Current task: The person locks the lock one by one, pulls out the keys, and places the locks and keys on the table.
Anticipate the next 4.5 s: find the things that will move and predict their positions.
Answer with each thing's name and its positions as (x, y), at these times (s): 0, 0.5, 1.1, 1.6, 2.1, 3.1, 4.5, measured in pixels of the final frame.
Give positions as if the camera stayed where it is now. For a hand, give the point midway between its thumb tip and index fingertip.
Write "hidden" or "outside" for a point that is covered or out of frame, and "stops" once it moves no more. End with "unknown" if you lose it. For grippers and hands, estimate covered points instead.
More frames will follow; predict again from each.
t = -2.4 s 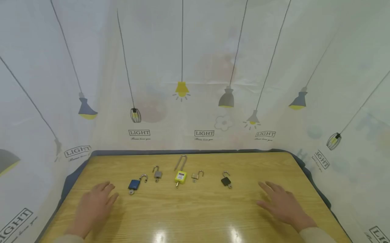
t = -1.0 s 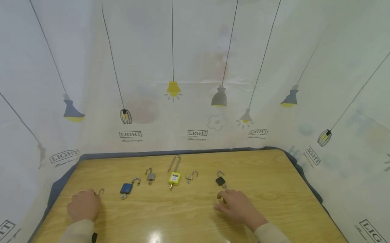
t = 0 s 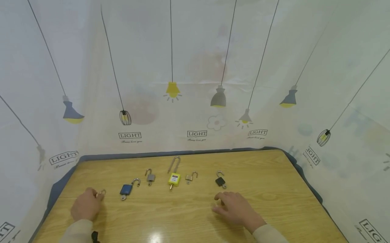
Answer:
small brass padlock: (101, 195) (111, 187) (150, 188) (168, 196) (184, 203) (189, 210) (191, 209)
small silver key: hidden hidden (152, 196) (170, 203) (184, 212) (189, 218) (193, 220)
left hand: (104, 191) (117, 184) (156, 185) (171, 191) (186, 200) (191, 206) (193, 206)
right hand: (214, 200) (213, 201) (210, 202) (207, 204) (200, 199) (193, 199) (193, 198)

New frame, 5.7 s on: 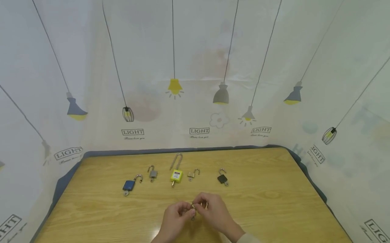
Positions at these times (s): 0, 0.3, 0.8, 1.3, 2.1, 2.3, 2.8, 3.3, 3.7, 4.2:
small brass padlock: (193, 208) (194, 208) (192, 206) (192, 208) (190, 199) (188, 197) (191, 197) stops
small silver key: (194, 218) (195, 216) (193, 215) (192, 217) (191, 206) stops
left hand: (195, 205) (197, 204) (195, 202) (196, 203) (191, 193) stops

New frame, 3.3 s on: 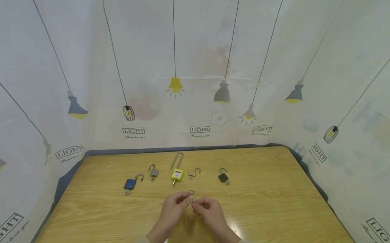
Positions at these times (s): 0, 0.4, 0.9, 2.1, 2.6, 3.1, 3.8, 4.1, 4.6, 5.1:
small brass padlock: (192, 196) (192, 197) (191, 199) (172, 198) (147, 203) (134, 208) stops
small silver key: (193, 202) (193, 203) (193, 205) (189, 216) (184, 218) (178, 221) (166, 222) (154, 223) (135, 225) (134, 222)
left hand: (193, 191) (193, 191) (192, 192) (175, 192) (151, 199) (138, 203) (137, 204) (135, 203) (125, 199) (123, 198)
right hand: (193, 200) (193, 200) (193, 204) (191, 214) (187, 215) (180, 219) (170, 220) (158, 221) (141, 224) (138, 221)

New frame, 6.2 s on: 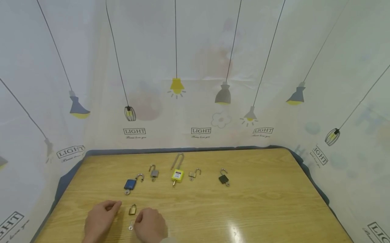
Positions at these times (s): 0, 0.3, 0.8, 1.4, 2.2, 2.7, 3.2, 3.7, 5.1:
blue padlock: (130, 184) (130, 184) (130, 184) (130, 184) (130, 184) (131, 184) (131, 185) (132, 185) (175, 194)
larger silver key: (127, 192) (127, 192) (127, 192) (127, 192) hidden hidden (130, 194) (130, 194) (172, 205)
left hand: (123, 198) (124, 198) (128, 192) (131, 180) (133, 180) (134, 179) (135, 182) (136, 183) (179, 190)
right hand: (140, 221) (150, 214) (180, 205) (210, 197) (222, 198) (223, 198) (221, 198) (220, 199) (213, 195)

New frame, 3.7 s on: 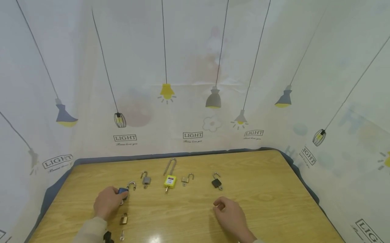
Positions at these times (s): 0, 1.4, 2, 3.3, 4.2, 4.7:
blue padlock: (123, 193) (167, 200) (179, 209) (189, 209) (193, 211) (192, 211)
larger silver key: (121, 202) (165, 211) (177, 220) (187, 220) (192, 222) (191, 222)
left hand: (127, 191) (171, 196) (183, 204) (192, 204) (196, 208) (195, 207)
right hand: (213, 203) (206, 199) (196, 192) (191, 191) stops

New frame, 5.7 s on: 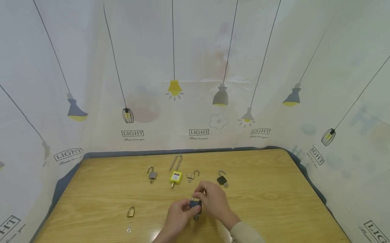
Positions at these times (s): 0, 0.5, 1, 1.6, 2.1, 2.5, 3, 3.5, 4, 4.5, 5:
blue padlock: (196, 206) (196, 207) (191, 203) (189, 201) (189, 201) (190, 201) (189, 201) (190, 201) (190, 199) (187, 195) (186, 196)
larger silver key: (196, 217) (196, 218) (193, 213) (190, 211) (191, 210) (191, 211) (190, 211) (191, 211) (191, 210) (191, 214) (191, 216)
left hand: (200, 201) (200, 203) (196, 198) (193, 194) (194, 194) (193, 194) (193, 194) (194, 194) (193, 191) (190, 188) (189, 189)
right hand: (195, 191) (195, 191) (200, 187) (195, 205) (192, 206) (192, 205) (192, 206) (193, 206) (193, 206) (192, 212) (192, 213)

